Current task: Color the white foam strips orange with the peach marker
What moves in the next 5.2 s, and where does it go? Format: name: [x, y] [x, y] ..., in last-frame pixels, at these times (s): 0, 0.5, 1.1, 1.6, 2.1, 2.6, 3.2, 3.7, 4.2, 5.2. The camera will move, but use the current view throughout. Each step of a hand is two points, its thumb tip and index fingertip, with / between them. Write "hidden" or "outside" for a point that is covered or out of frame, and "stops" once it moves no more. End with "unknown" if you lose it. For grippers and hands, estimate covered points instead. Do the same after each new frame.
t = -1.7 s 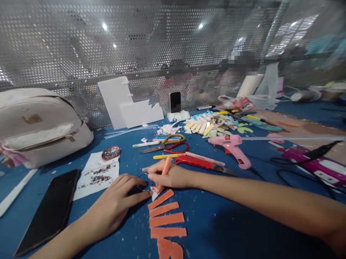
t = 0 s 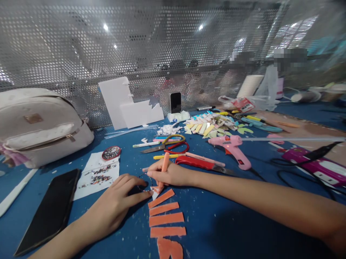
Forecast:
right hand: [144, 176]/[158, 181] [144, 173]/[158, 181] [144, 172]/[158, 180] [144, 171]/[157, 180] [144, 170]/[159, 180] [144, 169]/[158, 179] [144, 167]/[158, 179] [145, 166]/[160, 179] [146, 164]/[161, 178] [146, 163]/[162, 178]

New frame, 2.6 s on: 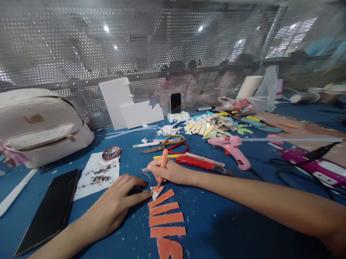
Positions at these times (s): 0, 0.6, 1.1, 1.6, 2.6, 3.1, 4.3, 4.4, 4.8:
right hand: [144, 169]/[158, 179] [144, 167]/[158, 179] [145, 166]/[160, 179] [146, 164]/[161, 178] [146, 163]/[161, 178] [146, 162]/[162, 179] [146, 163]/[163, 179] [145, 165]/[161, 180] [144, 167]/[159, 181]

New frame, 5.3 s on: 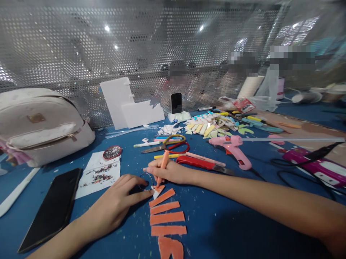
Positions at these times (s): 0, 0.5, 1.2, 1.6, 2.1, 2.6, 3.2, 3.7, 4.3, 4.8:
right hand: [145, 170]/[159, 180] [145, 171]/[159, 180] [144, 169]/[160, 181] [145, 169]/[160, 181] [146, 165]/[162, 180] [147, 163]/[164, 179] [144, 175]/[158, 178] [146, 177]/[159, 178] stops

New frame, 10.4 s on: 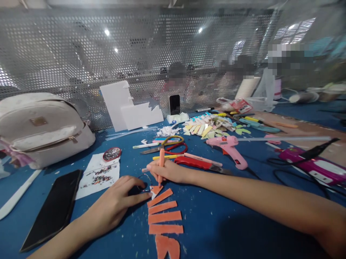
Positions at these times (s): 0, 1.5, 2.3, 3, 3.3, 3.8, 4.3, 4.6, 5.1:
peach marker: [162, 166] [162, 168] [162, 167] [165, 164] [164, 165] [163, 172] stops
left hand: [132, 196]/[153, 194] [132, 195]/[153, 194] [132, 196]/[153, 194] [132, 197]/[152, 193] [132, 196]/[151, 192] [132, 196]/[152, 193] [129, 193]/[149, 189] [127, 195]/[148, 186] [126, 196]/[149, 184]
right hand: [143, 167]/[158, 179] [143, 175]/[158, 182] [143, 173]/[156, 181] [146, 162]/[157, 175] [145, 167]/[148, 167] [148, 167]/[161, 176] [146, 172]/[160, 177] stops

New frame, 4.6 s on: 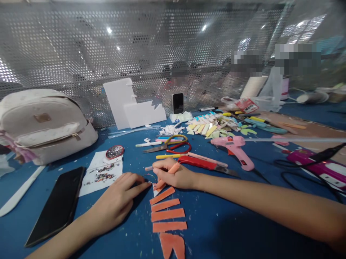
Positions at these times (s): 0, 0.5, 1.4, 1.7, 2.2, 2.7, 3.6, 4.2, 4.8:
orange foam fish skeleton: [168, 214] [167, 215] [167, 215] [167, 214] [167, 214] [169, 212] [168, 204] [165, 202] [166, 202]
left hand: [131, 194]/[152, 186] [129, 195]/[153, 183] [130, 194]/[154, 183] [130, 194]/[154, 183] [130, 194]/[154, 183] [130, 194]/[155, 183] [131, 189]/[149, 175] [133, 188]/[149, 183] [133, 188]/[150, 180]

